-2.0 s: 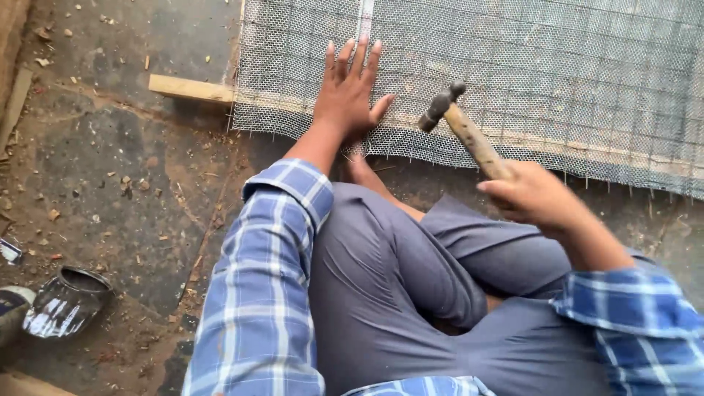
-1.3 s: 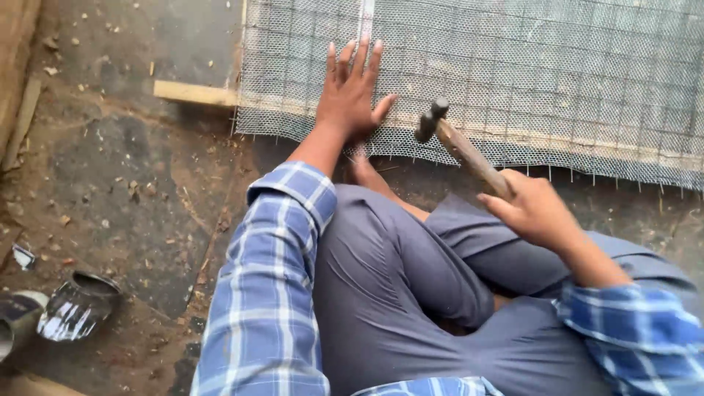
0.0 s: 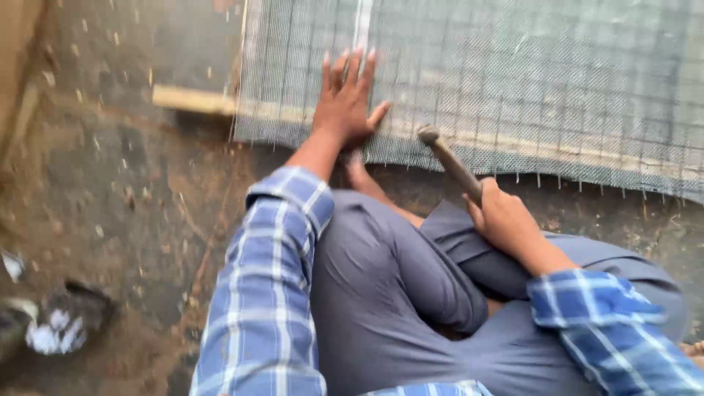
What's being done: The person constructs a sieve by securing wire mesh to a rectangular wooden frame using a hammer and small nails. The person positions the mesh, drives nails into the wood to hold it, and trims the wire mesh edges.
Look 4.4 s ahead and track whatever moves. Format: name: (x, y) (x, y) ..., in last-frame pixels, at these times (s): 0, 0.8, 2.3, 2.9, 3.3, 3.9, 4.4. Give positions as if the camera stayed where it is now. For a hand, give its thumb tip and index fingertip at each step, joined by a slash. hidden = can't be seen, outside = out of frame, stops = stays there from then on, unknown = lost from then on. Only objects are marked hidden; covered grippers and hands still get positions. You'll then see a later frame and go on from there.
ball-peen hammer with wooden handle: (453, 167) (500, 219) (511, 204) stops
left hand: (387, 104)/(368, 52) (493, 128)/(457, 81) (508, 179)/(496, 146) (467, 150)/(454, 136) (479, 151)/(471, 138) (487, 159)/(476, 143) (497, 159)/(484, 138)
right hand: (469, 198)/(485, 187) (509, 239)/(491, 248) (617, 350)/(616, 343) (592, 314)/(594, 311) (593, 313)/(596, 311) (607, 312)/(604, 300) (600, 320)/(594, 311)

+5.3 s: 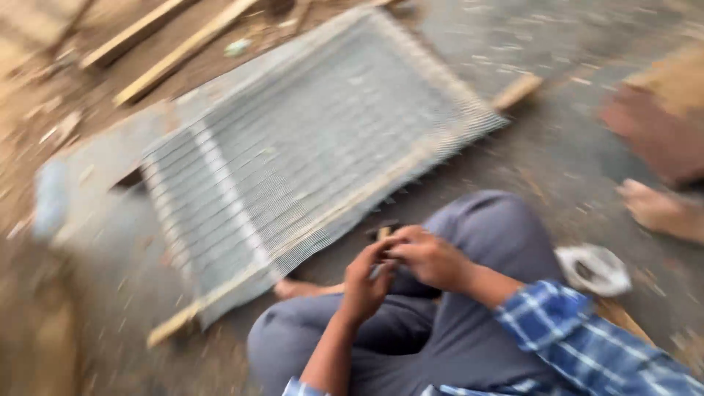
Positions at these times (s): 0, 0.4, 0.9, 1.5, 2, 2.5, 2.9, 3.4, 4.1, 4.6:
small metal nail: hidden (399, 248) (396, 253) (397, 256) (394, 254) (392, 250) (395, 252) (398, 252) (304, 254) (251, 254)
left hand: (391, 265)/(392, 240) (396, 260)/(398, 244) (395, 261)/(396, 244) (395, 264)/(398, 247) (394, 261)/(395, 243) (395, 259)/(396, 248) (398, 256)/(397, 249) (400, 258)/(396, 240) (289, 252)/(290, 244) (254, 256)/(250, 249)
right hand: (400, 256)/(393, 251) (408, 255)/(404, 251) (405, 254)/(401, 251) (404, 257)/(401, 252) (401, 255)/(396, 251) (402, 250)/(395, 249) (402, 250)/(395, 248) (403, 254)/(397, 249) (442, 213)/(439, 209) (418, 246)/(415, 239)

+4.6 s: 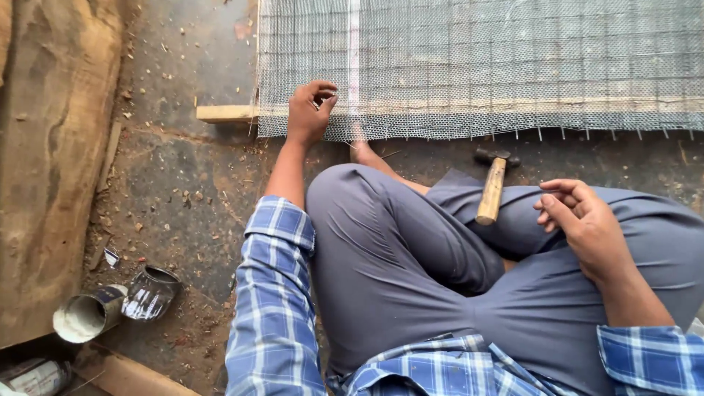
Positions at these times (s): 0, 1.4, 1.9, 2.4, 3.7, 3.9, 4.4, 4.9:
ball-peen hammer with wooden handle: (493, 186) (496, 173) (380, 93) (298, 65) (308, 89) (314, 64) (289, 47) outside
left hand: (335, 100)/(333, 90) (334, 100)/(332, 98) (332, 103)/(320, 93) (337, 105)/(320, 91) (338, 109)/(313, 78) (328, 102)/(305, 71) (295, 79)/(258, 63) (295, 79)/(261, 60)
right hand: (548, 200)/(542, 188) (512, 176)/(502, 174) (435, 159)/(436, 110) (366, 113)/(366, 73) (373, 120)/(375, 90) (390, 99)/(391, 69) (370, 86)/(367, 52) (405, 3)/outside

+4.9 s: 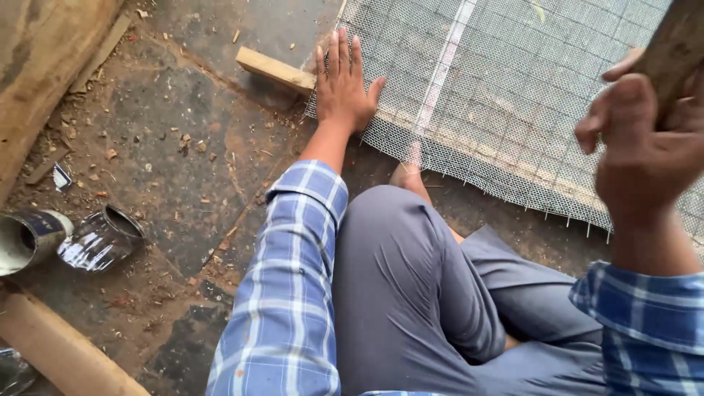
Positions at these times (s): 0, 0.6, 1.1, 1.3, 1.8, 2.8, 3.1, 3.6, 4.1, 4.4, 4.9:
ball-peen hammer with wooden handle: (671, 49) (578, 50) (465, 99) (621, 55) (462, 110) (543, 75) (459, 126) (430, 149) (543, 122) (432, 153) (433, 153)
left hand: (382, 75)/(352, 35) (379, 72)/(355, 33) (380, 75)/(358, 36) (381, 72)/(359, 33) (381, 74)/(359, 37) (382, 74)/(361, 38) (383, 73)/(360, 35) (383, 76)/(363, 37) stops
right hand: (615, 99)/(627, 69) (561, 112)/(569, 66) (500, 150)/(500, 124) (592, 108)/(572, 107) (491, 156)/(490, 126) (524, 133)/(533, 95) (479, 172)/(492, 140) (460, 184)/(464, 151) (502, 178)/(522, 159) (458, 189)/(463, 159) (449, 195)/(462, 166)

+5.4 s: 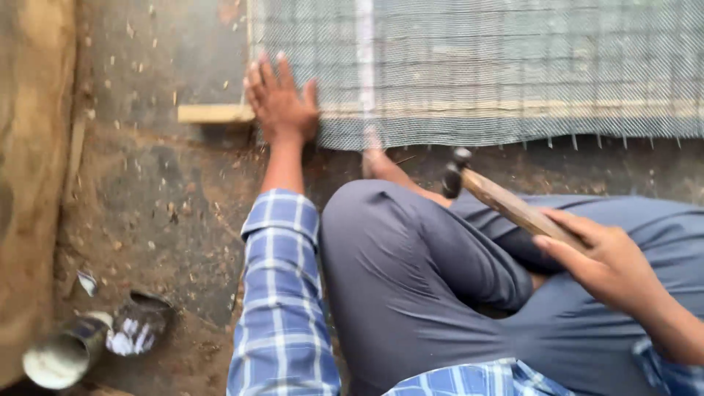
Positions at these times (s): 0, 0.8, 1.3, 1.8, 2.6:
ball-peen hammer with wooden handle: (508, 205) (624, 199) (588, 194) (524, 166) (571, 178)
left hand: (312, 84)/(277, 57) (458, 44)/outside unknown
right hand: (539, 241)/(535, 210) (630, 253)/(608, 249) outside outside (598, 182)/(599, 161)

